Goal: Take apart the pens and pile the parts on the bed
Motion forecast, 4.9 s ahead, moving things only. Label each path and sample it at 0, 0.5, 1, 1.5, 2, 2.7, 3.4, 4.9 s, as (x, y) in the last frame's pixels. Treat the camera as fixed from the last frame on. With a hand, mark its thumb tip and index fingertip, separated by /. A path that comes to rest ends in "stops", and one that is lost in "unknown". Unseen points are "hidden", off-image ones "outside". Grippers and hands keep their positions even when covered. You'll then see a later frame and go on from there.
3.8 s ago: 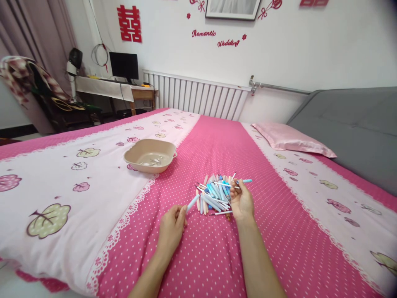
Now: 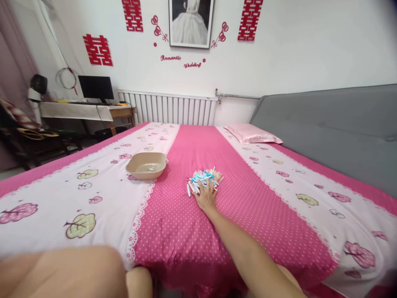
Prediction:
pile of pastel pen parts: (205, 180) (205, 173) (206, 173) (206, 167) stops
right hand: (194, 192)/(199, 180) (196, 182)/(202, 171) unknown

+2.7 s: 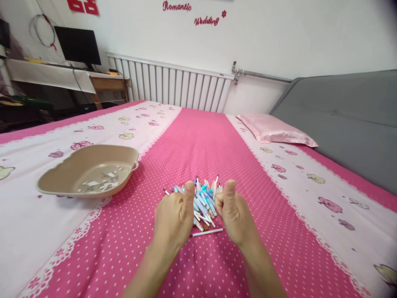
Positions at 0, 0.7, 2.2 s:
left hand: (189, 184)/(183, 217) (189, 183)/(188, 217) (188, 185)/(191, 222)
right hand: (230, 183)/(227, 218) (209, 184)/(213, 220) (217, 183)/(211, 223)

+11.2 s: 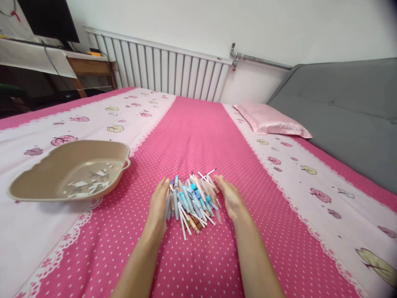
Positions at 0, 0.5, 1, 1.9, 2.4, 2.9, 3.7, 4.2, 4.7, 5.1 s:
left hand: (168, 180)/(170, 177) (172, 180)/(177, 182) (185, 184)/(190, 178) (167, 177)/(180, 172) (180, 192)/(170, 190) (198, 200)/(187, 192) (188, 190)/(174, 176) (168, 188)/(167, 183) (167, 196)/(168, 187) (181, 199)/(180, 186)
right hand: (219, 176)/(213, 176) (211, 179)/(207, 184) (209, 180)/(203, 179) (211, 184)/(212, 178) (216, 190)/(222, 189) unknown

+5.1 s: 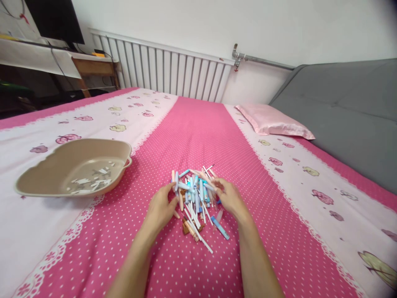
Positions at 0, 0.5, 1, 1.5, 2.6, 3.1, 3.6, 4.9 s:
pale pink pen barrel: hidden hidden (203, 176) (175, 182) (179, 186) (185, 187) (193, 191) (192, 190)
white pen refill: hidden hidden hidden (207, 211) (213, 208) (231, 172) (225, 171) (196, 180)
left hand: (181, 197)/(181, 185) (176, 192)/(176, 185) (185, 185)/(185, 180) (180, 181)/(182, 183) (184, 185)/(184, 183) (188, 190)/(188, 189) (194, 195)/(195, 192) (196, 194)/(200, 190)
right hand: (215, 189)/(210, 181) (215, 190)/(213, 183) (208, 187)/(209, 181) (200, 198)/(204, 197) (206, 193)/(199, 195) (229, 172)/(217, 172) (225, 173)/(247, 149) (202, 183)/(195, 169)

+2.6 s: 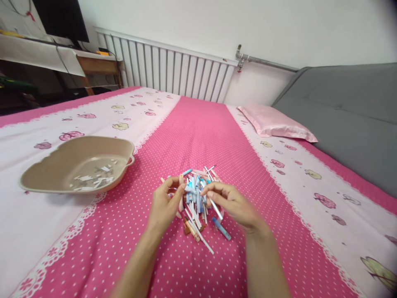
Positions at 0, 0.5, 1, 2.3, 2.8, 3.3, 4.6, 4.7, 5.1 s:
pale pink pen barrel: (181, 185) (188, 187) (195, 190) (195, 189) (188, 183) (186, 182) (178, 179) stops
white pen refill: (215, 208) (235, 173) (229, 171) (199, 180) (190, 173) (188, 172) (176, 169) stops
translucent pen cap: hidden hidden hidden hidden hidden hidden (217, 187) (220, 187) (227, 188)
left hand: (186, 184)/(186, 182) (191, 190)/(191, 189) (196, 194)/(197, 192) (199, 194)/(202, 189) (192, 188)/(194, 184) (190, 187)/(190, 184) (184, 184)/(185, 178) stops
right hand: (209, 193)/(202, 195) (233, 172)/(221, 173) (229, 173)/(252, 150) (206, 183)/(199, 168) (228, 184)/(226, 181) (229, 188)/(225, 186) (220, 190)/(218, 186) (222, 190)/(220, 186) (229, 190)/(228, 187)

